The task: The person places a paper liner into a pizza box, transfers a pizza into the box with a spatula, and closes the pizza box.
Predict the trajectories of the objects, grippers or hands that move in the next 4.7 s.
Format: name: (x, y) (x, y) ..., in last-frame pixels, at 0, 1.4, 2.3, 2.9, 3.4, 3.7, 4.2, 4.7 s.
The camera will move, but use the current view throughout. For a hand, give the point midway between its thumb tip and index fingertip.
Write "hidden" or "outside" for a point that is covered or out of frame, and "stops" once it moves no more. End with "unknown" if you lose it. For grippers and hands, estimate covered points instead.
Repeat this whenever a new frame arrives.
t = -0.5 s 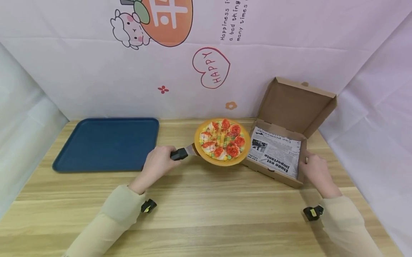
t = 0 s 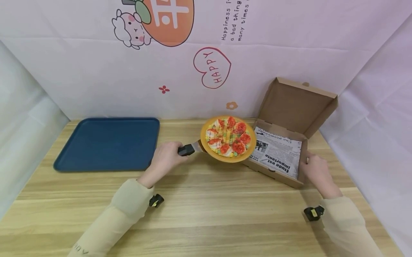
toy pizza: (228, 138) (253, 136) (268, 139) (275, 143) (277, 146) (276, 148) stops
metal spatula with black handle: (194, 148) (220, 141) (236, 143) (242, 146) (245, 148) stops
left hand: (189, 157) (214, 150) (230, 150) (238, 153) (240, 156) (240, 156) (241, 156) (241, 153)

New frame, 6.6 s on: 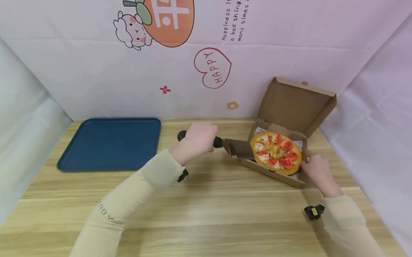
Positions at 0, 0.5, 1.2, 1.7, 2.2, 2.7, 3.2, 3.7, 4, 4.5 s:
metal spatula with black handle: (223, 143) (214, 145) (191, 145) (170, 143) (156, 140) (141, 139) (128, 142) (118, 143) (112, 145) (108, 148)
left hand: (215, 146) (205, 152) (186, 155) (166, 152) (148, 150) (133, 152) (119, 153) (109, 155) (103, 157) (99, 160)

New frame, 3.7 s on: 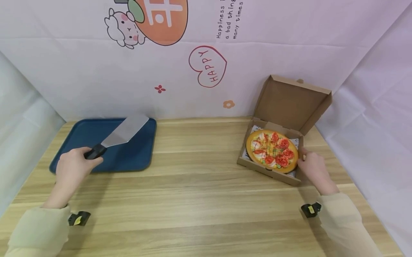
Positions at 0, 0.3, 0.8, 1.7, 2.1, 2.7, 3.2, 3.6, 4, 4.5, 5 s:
metal spatula with black handle: (104, 146) (99, 148) (97, 151) stops
left hand: (102, 156) (97, 159) (93, 161) (95, 165) (94, 164) (110, 153) (128, 158) (142, 156) (155, 153) (168, 151) (182, 147)

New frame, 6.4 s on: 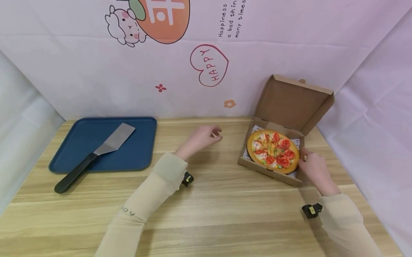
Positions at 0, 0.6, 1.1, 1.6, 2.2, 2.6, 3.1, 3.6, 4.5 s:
toy pizza: (274, 151) (274, 151) (274, 151) (274, 151) (273, 151) (269, 150) (259, 150) (251, 150) (229, 151)
cardboard pizza box: (282, 129) (282, 129) (282, 129) (282, 129) (282, 129) (277, 128) (265, 128) (256, 128) (232, 128)
left hand: (226, 135) (239, 131) (248, 131) (253, 135) (252, 138) (247, 138) (239, 139) (230, 141) (207, 145)
right hand: (306, 154) (305, 155) (305, 156) (305, 155) (305, 154) (301, 152) (292, 150) (283, 149) (260, 147)

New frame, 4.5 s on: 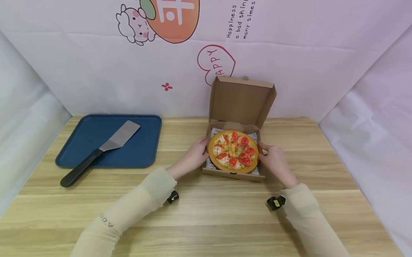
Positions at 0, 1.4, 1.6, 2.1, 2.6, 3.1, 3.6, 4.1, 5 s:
toy pizza: (233, 151) (207, 152) stops
cardboard pizza box: (237, 128) (208, 127) (208, 128) (208, 128) (208, 127) (208, 128) (209, 131) (209, 138) (207, 147)
left hand: (211, 145) (183, 150) (184, 145) (181, 117) (186, 110) (187, 109) (190, 118) (190, 135) (189, 147)
right hand: (264, 148) (237, 146) (238, 142) (241, 118) (235, 113) (236, 114) (236, 120) (236, 133) (235, 150)

